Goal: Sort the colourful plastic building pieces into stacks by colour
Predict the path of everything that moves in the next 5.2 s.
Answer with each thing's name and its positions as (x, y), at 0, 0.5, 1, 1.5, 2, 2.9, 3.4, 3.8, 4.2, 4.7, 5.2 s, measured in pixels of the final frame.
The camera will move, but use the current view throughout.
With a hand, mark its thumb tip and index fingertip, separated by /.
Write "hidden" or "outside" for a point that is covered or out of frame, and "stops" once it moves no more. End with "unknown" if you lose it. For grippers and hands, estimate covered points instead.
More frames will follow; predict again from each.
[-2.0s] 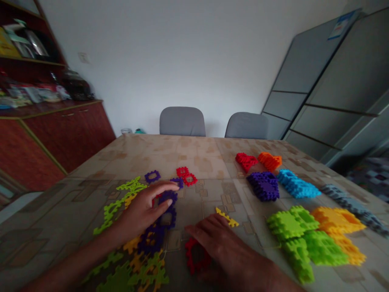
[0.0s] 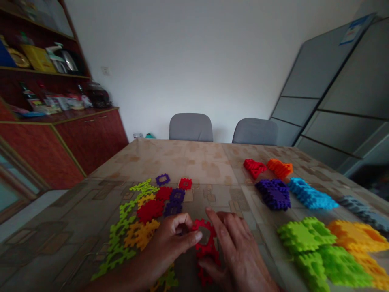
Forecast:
red frame piece with oval hole: (207, 268) (210, 264) (209, 268) (212, 266) (220, 254) (236, 217) (267, 159) (263, 162) (261, 163) (262, 163) hidden
red frame piece with round hole: (204, 235) (208, 256) (208, 264) (211, 263) (219, 251) (236, 214) (267, 157) (262, 160) (260, 161) (262, 161) hidden
red square window piece: (185, 184) (185, 184) (185, 184) (185, 184) (186, 183) (190, 183) (197, 180) (201, 178) (201, 178) (201, 178) (215, 167)
left hand: (204, 233)/(190, 239) (180, 195)/(183, 203) (172, 183)/(172, 182) (187, 188)/(189, 178) (188, 187)/(191, 180) (186, 192)/(194, 181) (192, 187)/(200, 177) (197, 187)/(202, 177) (194, 189)/(201, 178) (193, 187)/(200, 177) (207, 177)/(214, 158)
right hand: (209, 257)/(203, 212) (215, 272)/(205, 249) outside/(201, 255) (211, 276)/(207, 253) (228, 276)/(212, 239) (242, 230)/(232, 210) (264, 163)/(263, 159) (259, 163)/(258, 160) (258, 166)/(256, 162) (259, 165)/(258, 162) (239, 155)/(238, 154)

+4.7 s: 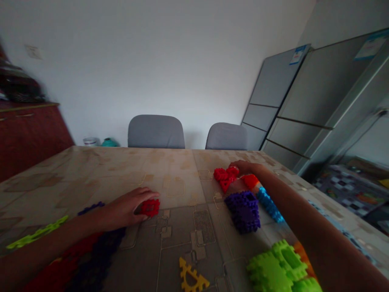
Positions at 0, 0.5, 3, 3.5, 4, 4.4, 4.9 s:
red square window piece: (150, 208) (169, 191) (219, 172) (219, 171) hidden hidden hidden
solid red square piece: (89, 240) (89, 240) (89, 240) (89, 240) (89, 240) (89, 240) (95, 232)
solid red toothed piece: (55, 272) (55, 272) (55, 272) (55, 272) (55, 272) (55, 272) (30, 285)
left hand: (145, 216)/(158, 199) (165, 199)/(175, 173) unknown
right hand: (230, 175)/(229, 171) (208, 166)/(207, 164) (219, 176)/(216, 169) (218, 176)/(216, 171) unknown

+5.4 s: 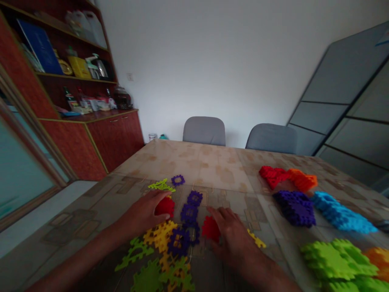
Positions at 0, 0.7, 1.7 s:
solid red square piece: (211, 229) (222, 269) (222, 268)
solid red toothed piece: (164, 208) (170, 208) (221, 263)
left hand: (167, 213)/(172, 195) (176, 208)/(182, 194) (201, 243)/(214, 229)
right hand: (212, 243)/(204, 212) (239, 286)/(218, 241) outside/(215, 250)

